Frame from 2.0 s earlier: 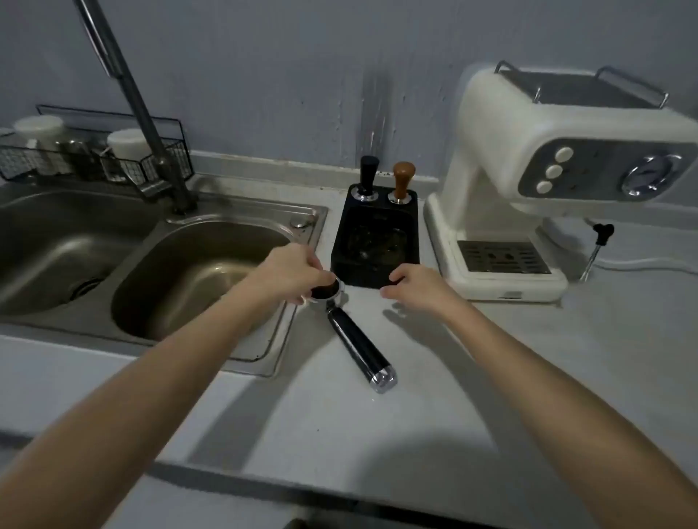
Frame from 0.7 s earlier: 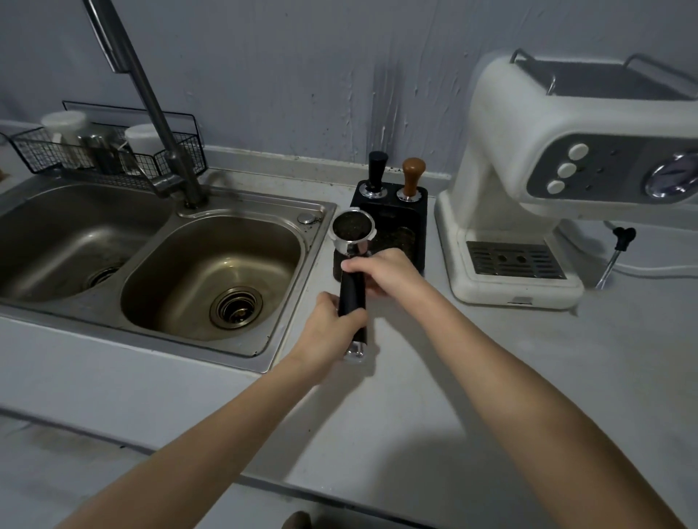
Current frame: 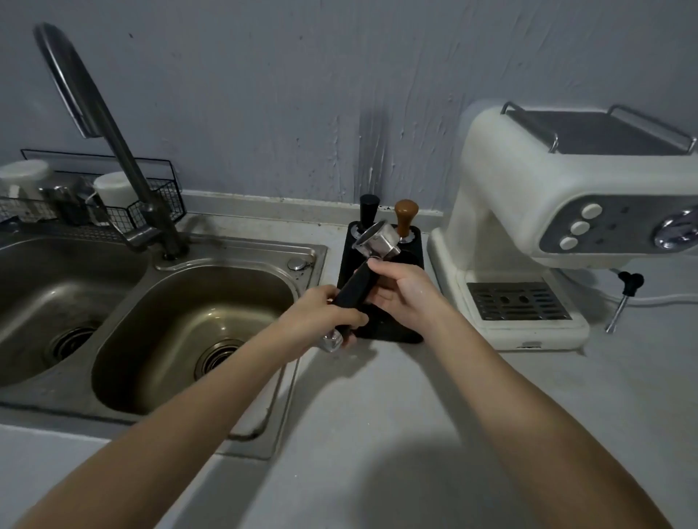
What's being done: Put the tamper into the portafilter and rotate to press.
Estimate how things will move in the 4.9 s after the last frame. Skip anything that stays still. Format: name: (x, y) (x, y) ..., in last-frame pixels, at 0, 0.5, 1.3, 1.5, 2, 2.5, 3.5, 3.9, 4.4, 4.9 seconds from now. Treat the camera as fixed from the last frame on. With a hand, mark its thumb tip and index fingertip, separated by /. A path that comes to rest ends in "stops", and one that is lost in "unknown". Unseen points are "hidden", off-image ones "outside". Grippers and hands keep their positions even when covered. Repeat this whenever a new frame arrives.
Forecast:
left hand: (365, 320)/(355, 307) (343, 308)/(341, 280) (349, 315)/(353, 299) (353, 308)/(354, 293) (348, 310)/(349, 296) (348, 309)/(348, 296) (346, 316)/(349, 304) (347, 310)/(348, 298) (348, 317)/(348, 304) (356, 311)/(354, 297)
right hand: (365, 263)/(361, 261) (361, 259)/(368, 269) (384, 197)/(396, 162) (354, 260)/(352, 245) (369, 206)/(367, 182) (348, 259)/(343, 250) (354, 243)/(348, 231) (363, 212)/(361, 192) (357, 249)/(351, 234) (355, 258)/(349, 245)

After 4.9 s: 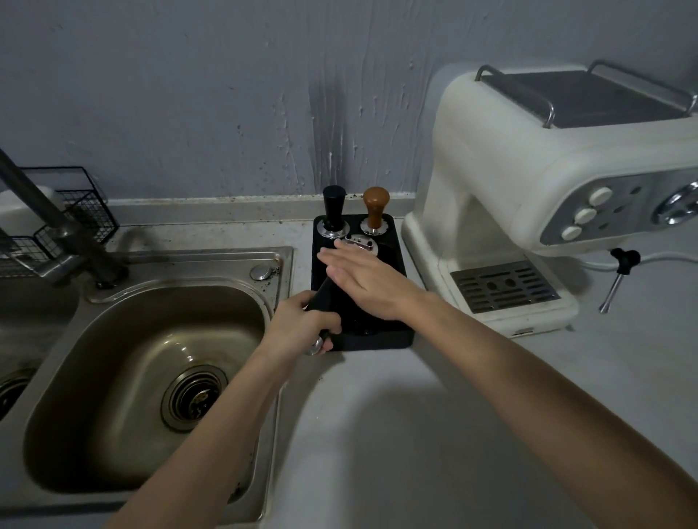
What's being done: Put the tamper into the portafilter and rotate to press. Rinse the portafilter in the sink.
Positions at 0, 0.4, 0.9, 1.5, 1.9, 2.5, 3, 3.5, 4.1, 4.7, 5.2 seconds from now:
black-handled steel portafilter: (328, 290) (332, 283) (344, 286) (243, 302) (134, 317) (139, 328) (135, 331) (145, 353) (158, 385) (156, 397) (177, 390)
metal faucet lever: (39, 266) (39, 266) (39, 266) (39, 266) (39, 266) (37, 262) (27, 267) (6, 270) stops
left hand: (337, 330)/(333, 316) (342, 320)/(334, 306) (354, 318)/(325, 284) (264, 348)/(256, 344) (128, 332)/(145, 363) (30, 265)/(48, 243) (47, 275)/(39, 259) (37, 282)/(41, 261) (147, 363)/(158, 357) (136, 362)/(151, 336) (148, 352)/(163, 337)
right hand: (328, 268)/(318, 250) (356, 246)/(354, 247) (332, 269)/(335, 265) (239, 275)/(227, 284) (127, 296)/(123, 297) (114, 310)/(117, 305) (112, 313)/(118, 312) (119, 338)/(120, 341) (125, 374)/(115, 383) (123, 383)/(111, 400) (146, 384)/(142, 375)

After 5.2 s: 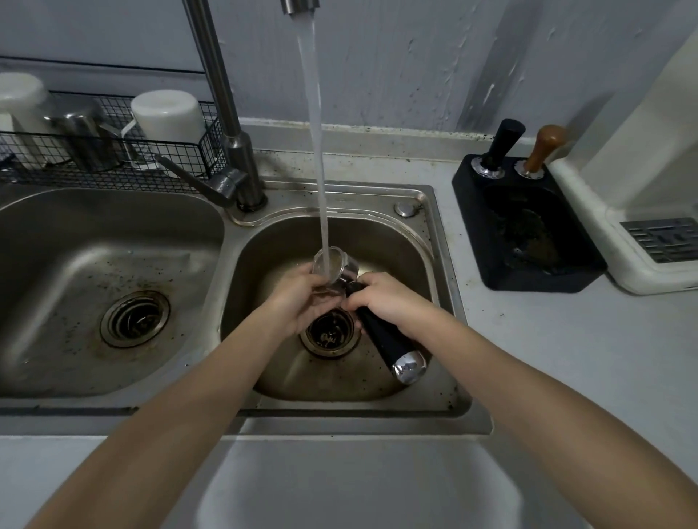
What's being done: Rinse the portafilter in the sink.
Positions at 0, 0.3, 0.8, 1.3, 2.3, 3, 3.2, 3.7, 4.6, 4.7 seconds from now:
black-handled steel portafilter: (369, 314) (367, 320) (362, 324) (360, 317) (363, 317) (366, 308) (365, 307) (363, 309) (353, 322) (354, 323)
left hand: (330, 277)/(340, 263) (330, 273)/(335, 267) (329, 271)/(332, 268) (330, 259)/(333, 261) (336, 268)/(339, 266) (323, 279)/(337, 258) (312, 257)/(314, 263) (315, 272)/(321, 261) (337, 254)/(327, 268) (335, 255)/(329, 275)
right hand: (342, 306)/(342, 297) (340, 312)/(339, 308) (336, 319)/(332, 313) (332, 309)/(332, 302) (337, 313)/(331, 303) (340, 307)/(336, 300) (340, 306)/(336, 299) (340, 309)/(336, 300) (331, 310)/(337, 288) (332, 312)/(334, 284)

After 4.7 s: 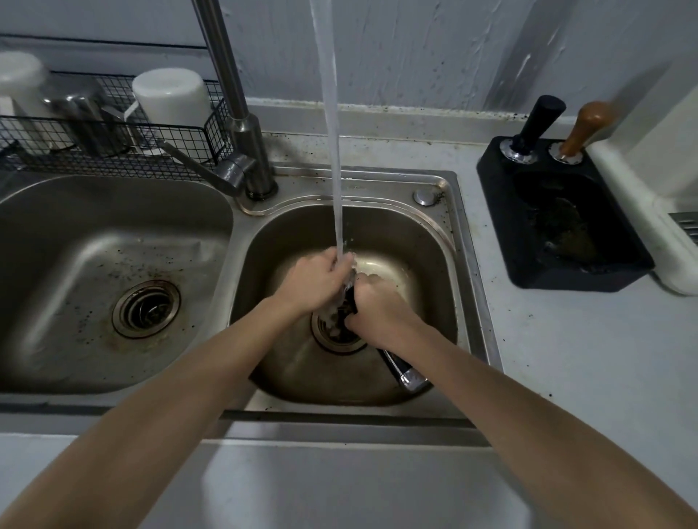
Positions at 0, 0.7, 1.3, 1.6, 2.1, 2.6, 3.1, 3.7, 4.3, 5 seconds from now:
black-handled steel portafilter: (369, 322) (342, 290) (361, 295) (376, 293) (391, 302) (368, 325) (377, 302) (374, 299) (341, 284) (336, 277)
left hand: (350, 249)/(343, 269) (343, 260)/(339, 264) (350, 273)/(331, 279) (329, 245)/(342, 266) (339, 255)/(350, 255) (355, 274)/(355, 278) (354, 261)/(347, 241) (354, 259)/(337, 254) (317, 259)/(330, 267) (340, 324)/(341, 316)
right hand: (346, 310)/(348, 280) (347, 295)/(341, 269) (364, 306)/(361, 298) (372, 292)/(366, 279) (375, 315)/(386, 311) (347, 334)/(348, 333) (350, 299)/(356, 300) (349, 282)/(344, 296) (323, 263)/(319, 273) (329, 239)/(327, 249)

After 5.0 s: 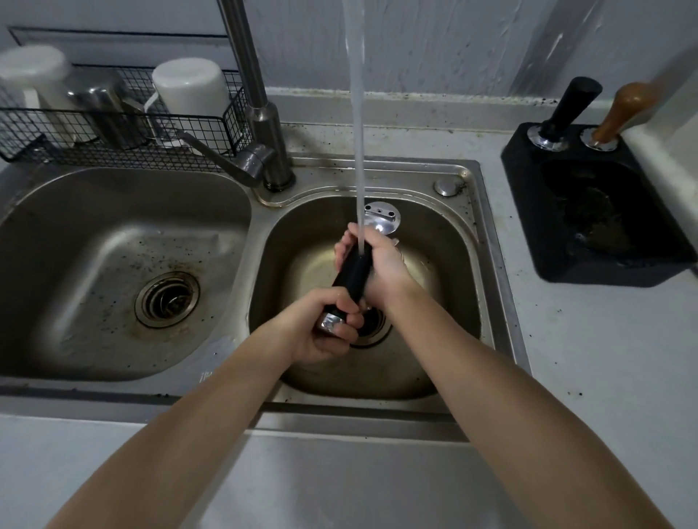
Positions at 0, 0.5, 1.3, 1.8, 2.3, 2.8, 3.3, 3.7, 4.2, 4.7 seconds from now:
black-handled steel portafilter: (356, 269) (358, 268) (378, 242) (361, 261) (368, 275) (360, 267) (363, 257) (369, 252) (358, 271) (362, 272)
left hand: (360, 317)/(361, 309) (365, 323)/(362, 317) (374, 286)/(358, 271) (368, 333)/(367, 324) (373, 338)/(372, 326) (363, 308)/(350, 288) (376, 300)/(373, 298) (381, 296)/(376, 296) (370, 306)/(366, 301) (370, 327)/(367, 317)
right hand: (348, 230)/(346, 241) (346, 232)/(344, 240) (362, 208)/(366, 214) (336, 244)/(343, 240) (359, 240)/(355, 252) (331, 254)/(345, 254) (349, 223)/(351, 230) (354, 217)/(355, 214) (337, 244)/(342, 243) (356, 235)/(351, 242)

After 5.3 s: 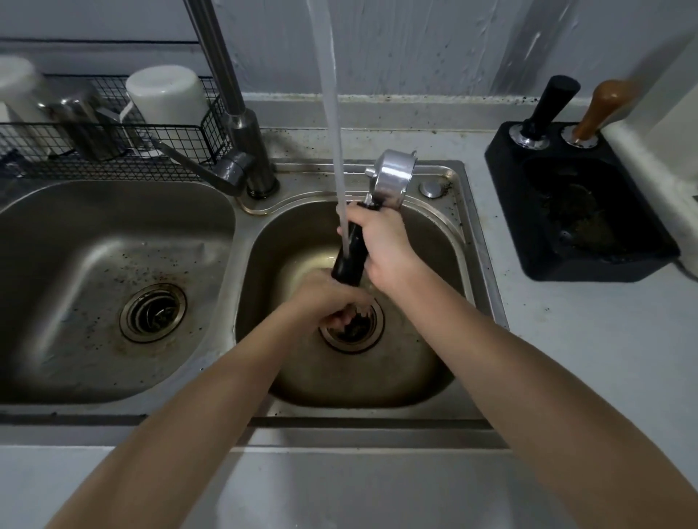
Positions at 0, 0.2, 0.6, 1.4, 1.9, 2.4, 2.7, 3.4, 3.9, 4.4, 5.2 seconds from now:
black-handled steel portafilter: (358, 241) (351, 254) (343, 272) (371, 319) (377, 326) (377, 326) (372, 313) (384, 301) (359, 275) (344, 247) (360, 248)
left hand: (372, 305)/(361, 298) (366, 319)/(349, 317) (353, 336)/(357, 311) (346, 246)/(352, 241) (362, 262)/(350, 250) (350, 272)/(352, 271) (338, 272)/(348, 249) (342, 233)/(346, 245) (228, 217)/(217, 202) (213, 171)/(178, 148) (222, 151)/(203, 147)
right hand: (336, 211)/(339, 214) (329, 225)/(331, 228) (322, 241)/(321, 250) (330, 307)/(332, 305) (340, 320)/(341, 318) (354, 324)/(346, 300) (348, 318)/(351, 305) (346, 290)/(356, 275) (324, 273)/(330, 261) (313, 247)/(320, 236) (329, 246)/(340, 226)

